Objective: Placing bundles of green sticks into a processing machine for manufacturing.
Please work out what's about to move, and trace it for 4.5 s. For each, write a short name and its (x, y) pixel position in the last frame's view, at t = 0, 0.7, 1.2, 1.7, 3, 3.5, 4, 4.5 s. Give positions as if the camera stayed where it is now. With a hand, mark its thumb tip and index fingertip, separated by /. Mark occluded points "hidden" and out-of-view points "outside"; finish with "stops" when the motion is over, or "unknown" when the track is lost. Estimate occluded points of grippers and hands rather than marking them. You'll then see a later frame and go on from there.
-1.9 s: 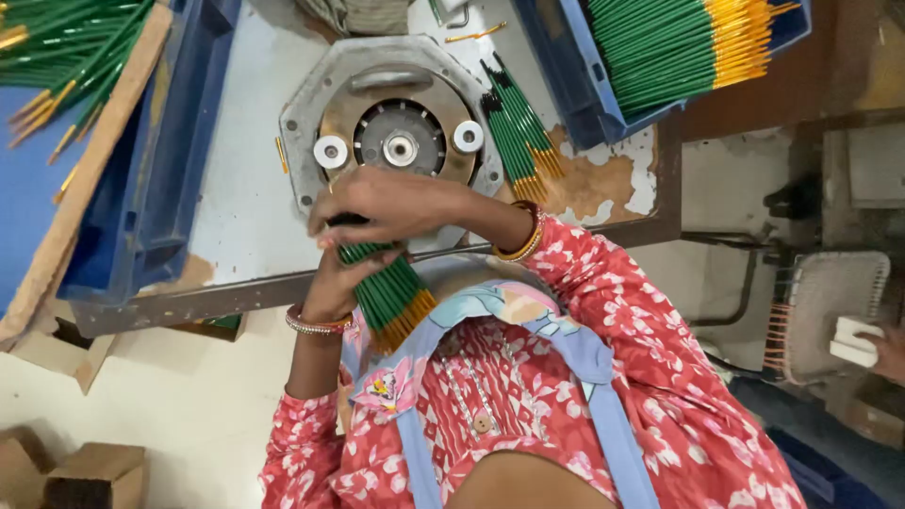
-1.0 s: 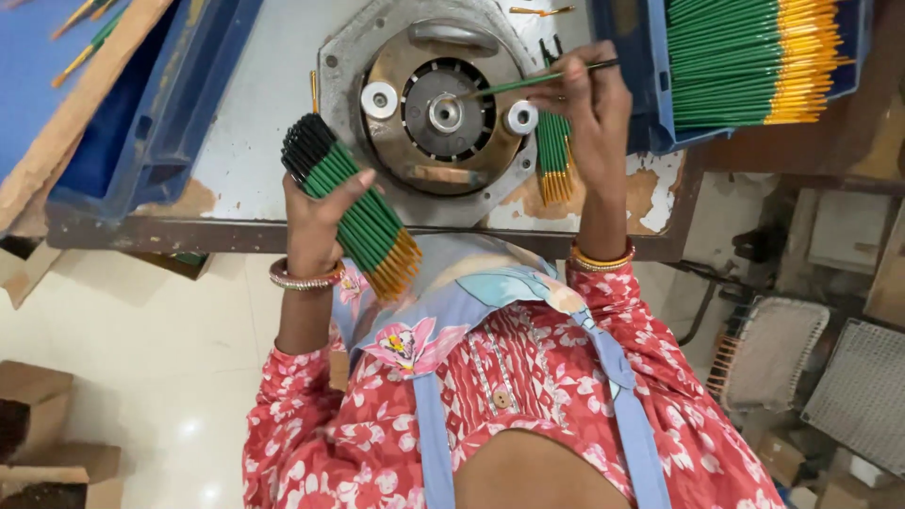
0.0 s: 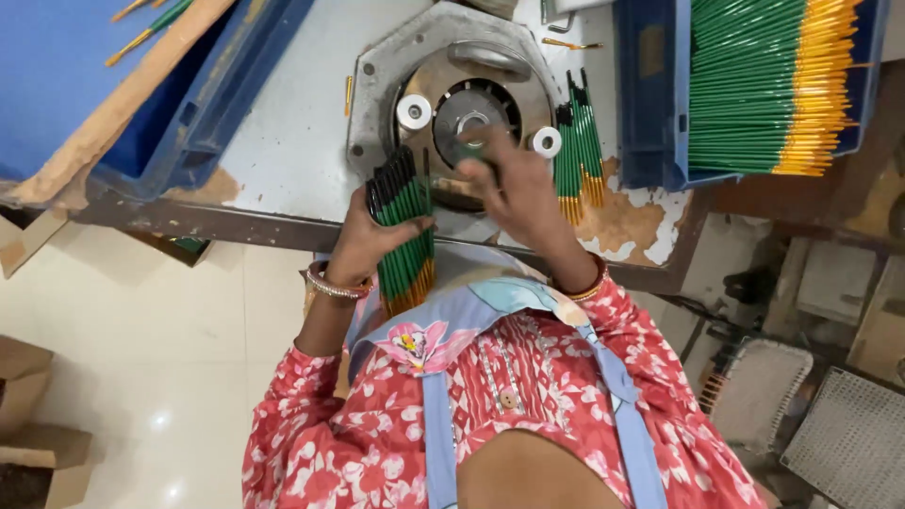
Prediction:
small bunch of green brushes: (478, 147) (500, 131) (536, 119) (591, 144) (513, 187) (499, 144) (540, 145) (571, 164)
left hand: (424, 228)/(410, 187) (401, 205)/(400, 188) (419, 224)/(409, 187) (397, 195)/(394, 183) (431, 236)/(422, 196) (394, 200)/(394, 189) (429, 233)/(417, 198) (399, 196)/(400, 187)
right hand: (479, 171)/(490, 156) (488, 137)/(498, 126) (499, 125)/(502, 122) (581, 139)/(585, 139) (501, 201)/(498, 182) (499, 157)/(499, 132) (512, 158)/(505, 145) (540, 139)/(543, 136)

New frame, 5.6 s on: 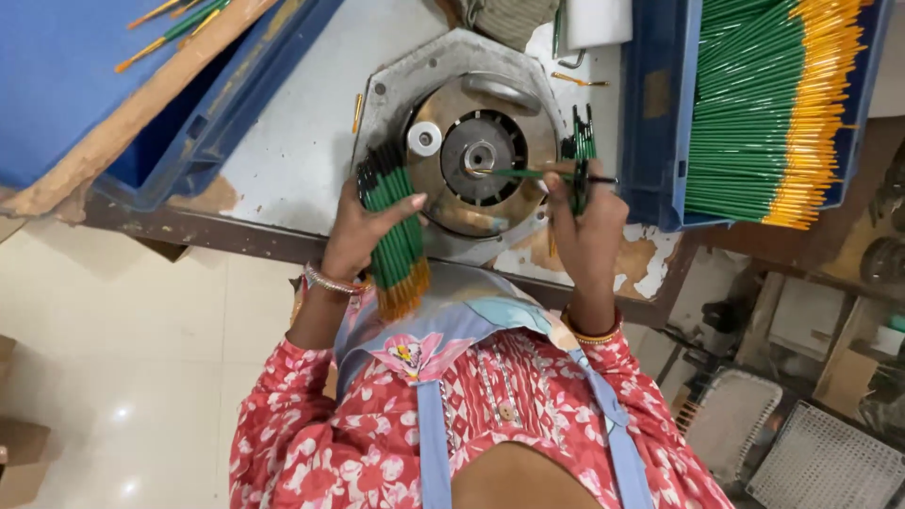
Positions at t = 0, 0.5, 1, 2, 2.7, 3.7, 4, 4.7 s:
large bundle of green brushes: (393, 233) (394, 246) (417, 226) (401, 250) (393, 246) (404, 240) (396, 244) (400, 235)
small bunch of green brushes: (577, 180) (493, 164) (467, 220) (511, 156) (491, 164) (498, 159) (491, 161) (572, 171)
left hand: (420, 204)/(407, 187) (412, 223)/(408, 198) (436, 244)/(429, 193) (422, 231)/(416, 203) (410, 209)/(411, 196) (423, 224)/(420, 209) (416, 224)/(410, 205) (428, 228)/(416, 200)
right hand: (552, 181)/(555, 169) (495, 175)/(489, 151) (464, 228)/(467, 208) (506, 160)/(509, 141) (506, 179)/(509, 151) (504, 182)/(511, 149) (496, 180)/(493, 149) (533, 176)/(537, 164)

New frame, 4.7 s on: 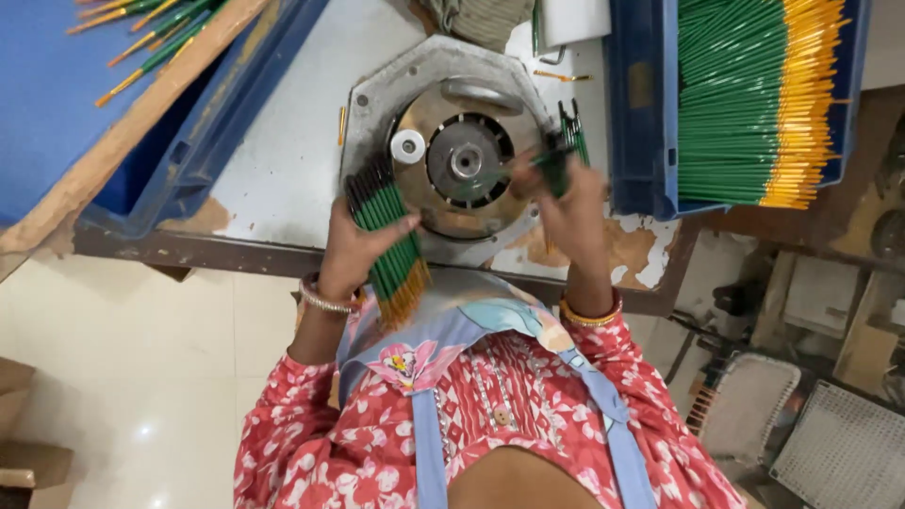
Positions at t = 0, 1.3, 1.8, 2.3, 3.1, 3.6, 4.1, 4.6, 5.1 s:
large bundle of green brushes: (387, 243) (376, 239) (391, 252) (389, 247) (393, 260) (385, 246) (382, 254) (395, 257) (385, 260)
small bunch of green brushes: (554, 165) (564, 182) (476, 166) (532, 205) (484, 167) (541, 197) (475, 167) (465, 230) (471, 176)
left hand: (415, 233)/(401, 207) (396, 210)/(383, 202) (407, 234)/(402, 216) (425, 235)/(416, 218) (414, 238)/(406, 214) (414, 228)/(398, 208) (397, 239)/(393, 223) (426, 258)/(425, 220) (399, 238)/(399, 221)
right hand: (516, 173)/(519, 161) (514, 179)/(525, 169) (481, 190)/(479, 157) (487, 211)/(501, 196) (486, 176)/(490, 148) (491, 205)/(505, 187) (480, 187)/(476, 161) (450, 242)/(463, 220) (479, 188)/(480, 157)

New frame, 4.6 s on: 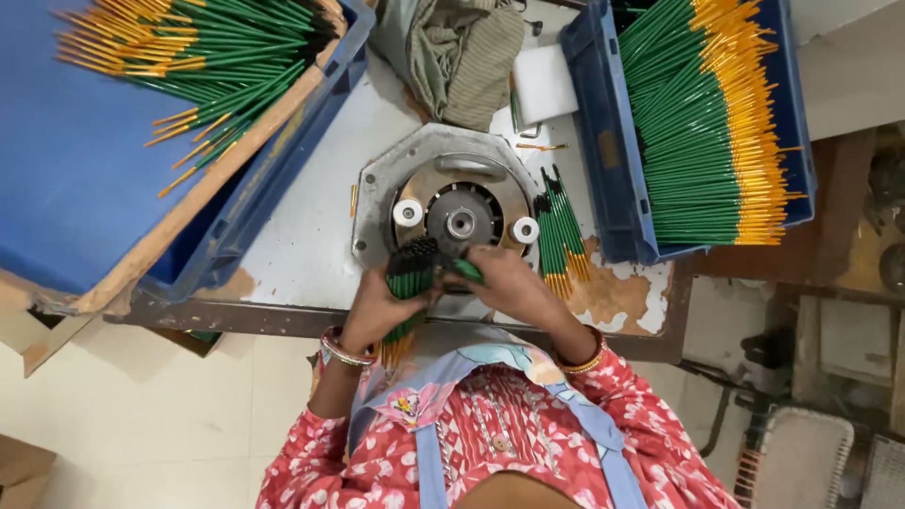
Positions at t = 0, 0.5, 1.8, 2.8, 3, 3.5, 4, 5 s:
large bundle of green brushes: (404, 297) (396, 302) (399, 290) (402, 292) (407, 291) (415, 284) (434, 276) (415, 287)
small bunch of green brushes: (465, 269) (470, 224) (478, 219) (482, 223) (520, 203) (533, 256) (729, 180) hidden
left hand: (432, 297)/(430, 263) (408, 281)/(408, 267) (416, 275)/(412, 264) (425, 280)/(415, 257) (428, 281)/(420, 260) (433, 277)/(425, 263) (450, 273)/(443, 263) (432, 279)/(425, 271)
right hand: (452, 281)/(463, 261) (478, 234)/(477, 207) (482, 234)/(481, 206) (486, 231)/(486, 201) (491, 210)/(500, 198) (526, 283)/(521, 258) (737, 179)/(742, 168) (689, 99)/(704, 88)

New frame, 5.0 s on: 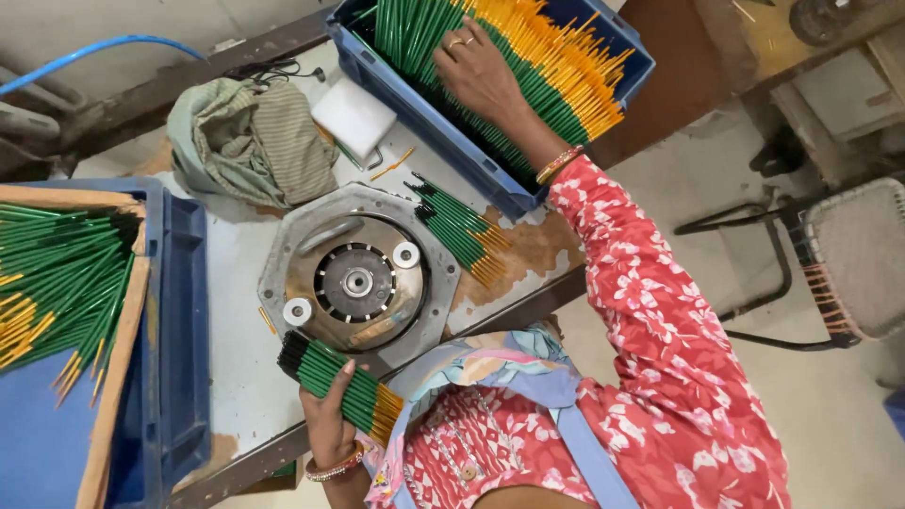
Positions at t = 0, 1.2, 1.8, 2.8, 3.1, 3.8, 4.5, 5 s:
large bundle of green brushes: (339, 385) (311, 414) (323, 411) (332, 408) (331, 407) (333, 406) (325, 400) (319, 401)
small bunch of green brushes: hidden (365, 256) (337, 287) (341, 287) (328, 340) (344, 291) (351, 256) (383, 285)
left hand: (348, 367)/(341, 364) (312, 385)/(301, 382) (327, 390)/(324, 386) (332, 384)/(327, 375) (343, 390)/(331, 375) (329, 388)/(324, 372) (343, 388)/(331, 368) (322, 371)/(318, 363)
right hand: (439, 70)/(440, 55) (375, 238)/(376, 240) (328, 305)/(328, 307) (341, 293)/(336, 284) (330, 343)/(331, 328) (352, 291)/(341, 281) (337, 278)/(338, 272) (371, 290)/(364, 279)

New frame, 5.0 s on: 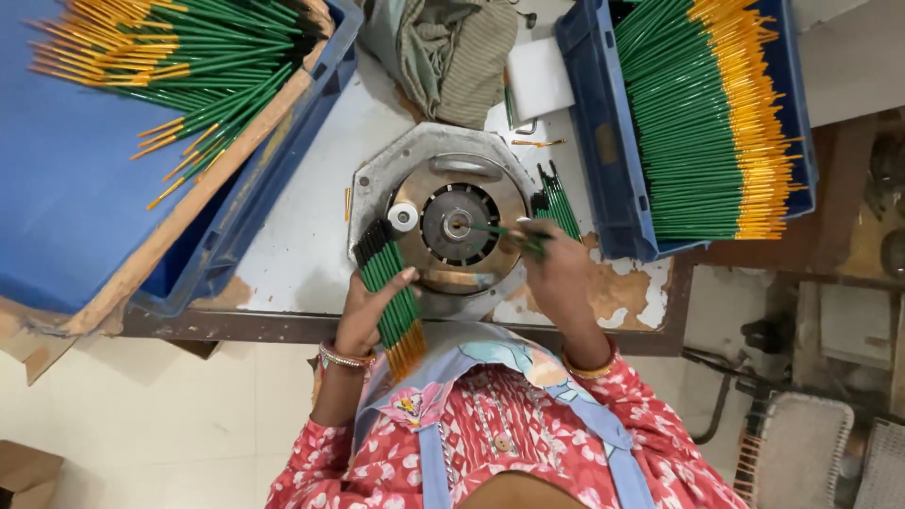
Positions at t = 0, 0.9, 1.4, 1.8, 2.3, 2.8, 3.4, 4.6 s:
large bundle of green brushes: (389, 298) (405, 312) (389, 299) (392, 312) (389, 294) (389, 291) (408, 295) (401, 292)
small bunch of green brushes: (526, 240) (452, 287) (462, 216) (471, 214) (531, 236) (470, 209) (455, 265) (445, 268)
left hand: (410, 276)/(406, 266) (431, 306)/(424, 271) (406, 283)/(402, 278) (414, 303)/(407, 286) (418, 284)/(406, 262) (406, 286)/(404, 273) (431, 300)/(420, 269) (422, 302)/(416, 273)
right hand: (513, 238)/(513, 224) (446, 289)/(445, 267) (472, 228)/(470, 211) (474, 224)/(475, 207) (489, 245)/(498, 230) (475, 220)/(469, 207) (446, 279)/(457, 261) (443, 283)/(456, 272)

